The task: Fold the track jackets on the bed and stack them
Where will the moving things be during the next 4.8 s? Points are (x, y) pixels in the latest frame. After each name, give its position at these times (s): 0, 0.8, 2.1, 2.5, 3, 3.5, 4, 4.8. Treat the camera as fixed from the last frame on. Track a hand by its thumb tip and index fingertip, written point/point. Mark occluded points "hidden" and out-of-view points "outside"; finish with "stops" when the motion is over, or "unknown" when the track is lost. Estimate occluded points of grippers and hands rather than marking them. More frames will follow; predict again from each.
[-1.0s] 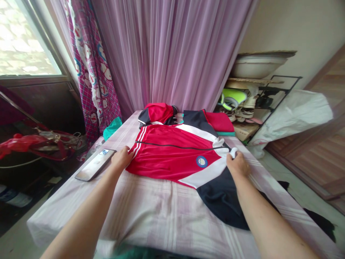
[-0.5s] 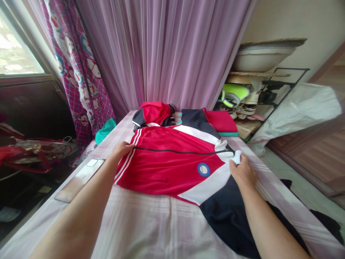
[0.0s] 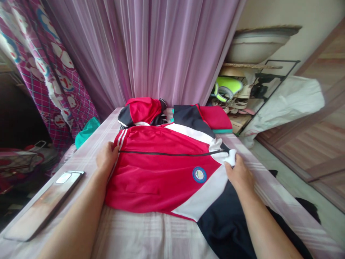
red, white and navy track jacket: (172, 164) (170, 165) (167, 164) (167, 164) (168, 161) (167, 160) (171, 151) (166, 161)
left hand: (118, 146)/(115, 147) (118, 146)/(114, 146) (122, 147)/(114, 139) (119, 145)/(116, 140) (120, 147)/(116, 141) (120, 148)/(122, 142) stops
right hand: (226, 160)/(234, 155) (199, 157)/(196, 154) (178, 140)/(182, 136) (178, 140)/(182, 135) (159, 130)/(161, 129) (159, 128)/(159, 124) (133, 138)/(133, 132) (178, 157)/(176, 148)

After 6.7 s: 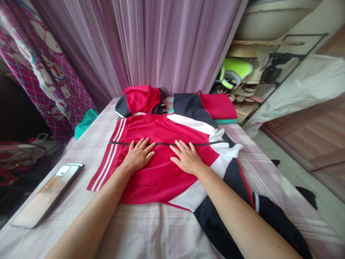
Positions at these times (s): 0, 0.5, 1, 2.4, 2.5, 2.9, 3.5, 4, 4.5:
red, white and navy track jacket: (166, 153) (165, 154) (162, 154) (164, 154) (164, 155) (164, 154) (165, 156) (168, 162) (171, 160)
left hand: (153, 152)/(156, 143) (149, 163)/(151, 153) (144, 160)/(144, 149) (145, 161)/(145, 150) (145, 161)/(145, 150) (145, 161)/(145, 150) (145, 174)/(143, 175) (134, 191)/(137, 189) (109, 192)/(117, 188)
right hand: (172, 156)/(170, 146) (172, 156)/(171, 145) (167, 164)/(164, 152) (174, 157)/(171, 147) (174, 157)/(171, 147) (174, 157)/(171, 147) (180, 178)/(183, 181) (188, 208)/(188, 210) (209, 215)/(193, 204)

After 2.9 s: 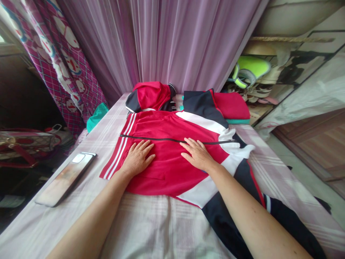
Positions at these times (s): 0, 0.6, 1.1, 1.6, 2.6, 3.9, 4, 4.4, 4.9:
red, white and navy track jacket: (172, 150) (175, 151) (179, 157) (181, 155) (181, 155) (180, 139) (179, 139) (180, 139) (183, 146)
left hand: (154, 155)/(154, 145) (155, 166)/(153, 168) (144, 182)/(147, 180) (120, 181)/(127, 178) (117, 171)/(118, 170) (124, 146)/(124, 146) (124, 146)/(124, 146) (123, 147)/(122, 149) (125, 147)/(122, 149)
right hand: (182, 153)/(180, 143) (189, 173)/(191, 177) (197, 203)/(196, 205) (218, 212)/(202, 200) (250, 185)/(251, 184) (245, 89)/(251, 80) (227, 115)/(229, 113) (226, 141)/(226, 141) (248, 163)/(248, 166)

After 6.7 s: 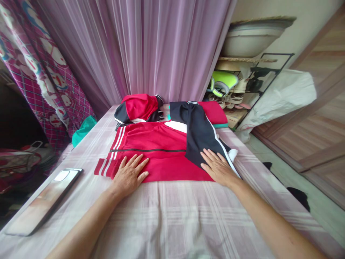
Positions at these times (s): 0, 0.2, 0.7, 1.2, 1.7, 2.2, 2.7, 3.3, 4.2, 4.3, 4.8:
left hand: (146, 171)/(148, 159) (139, 169)/(139, 157) (135, 167)/(134, 156) (135, 167)/(133, 155) (131, 163)/(129, 149) (168, 153)/(167, 148) (129, 156)/(121, 143) (126, 157)/(131, 154) (146, 163)/(145, 154) (145, 163)/(145, 154) (143, 164)/(143, 152)
right hand: (202, 164)/(198, 153) (202, 164)/(199, 153) (210, 137)/(207, 134) (200, 118)/(199, 117) (175, 172)/(170, 170) (210, 174)/(201, 167) (217, 172)/(209, 172) (222, 167)/(212, 166) (152, 159)/(151, 150) (151, 161)/(151, 152) (205, 165)/(199, 156)

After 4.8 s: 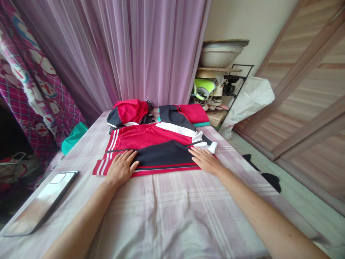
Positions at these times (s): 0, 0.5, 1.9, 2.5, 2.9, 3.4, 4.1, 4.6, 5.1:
left hand: (138, 161)/(137, 152) (121, 163)/(122, 155) (122, 165)/(124, 157) (123, 166)/(125, 157) (122, 168)/(124, 158) (124, 164)/(125, 157) (120, 178)/(122, 166) (110, 174)/(124, 167) (116, 176)/(122, 171)
right hand: (192, 158)/(187, 151) (193, 158)/(188, 152) (186, 164)/(181, 157) (186, 166)/(183, 158) (185, 165)/(182, 158) (187, 162)/(183, 156) (207, 168)/(195, 163) (212, 161)/(203, 161) (209, 168)/(203, 168)

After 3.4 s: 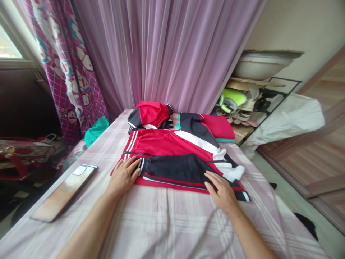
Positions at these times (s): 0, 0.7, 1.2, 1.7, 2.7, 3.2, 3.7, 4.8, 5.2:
red, white and navy track jacket: (178, 159) (180, 161) (183, 162) (183, 168) (177, 165) (178, 164) stops
left hand: (140, 169)/(141, 161) (135, 184)/(138, 170) (126, 178)/(140, 173) (133, 183)/(138, 177) (147, 178)/(148, 167) (147, 178)/(147, 167) (147, 178)/(147, 167) (133, 177)/(133, 168) (133, 177)/(134, 169)
right hand: (207, 183)/(203, 175) (229, 195)/(215, 185) (238, 190)/(225, 186) (233, 198)/(225, 194) (195, 175)/(193, 166) (217, 183)/(215, 172) (202, 180)/(198, 169) (203, 182)/(199, 174) (203, 183)/(199, 175)

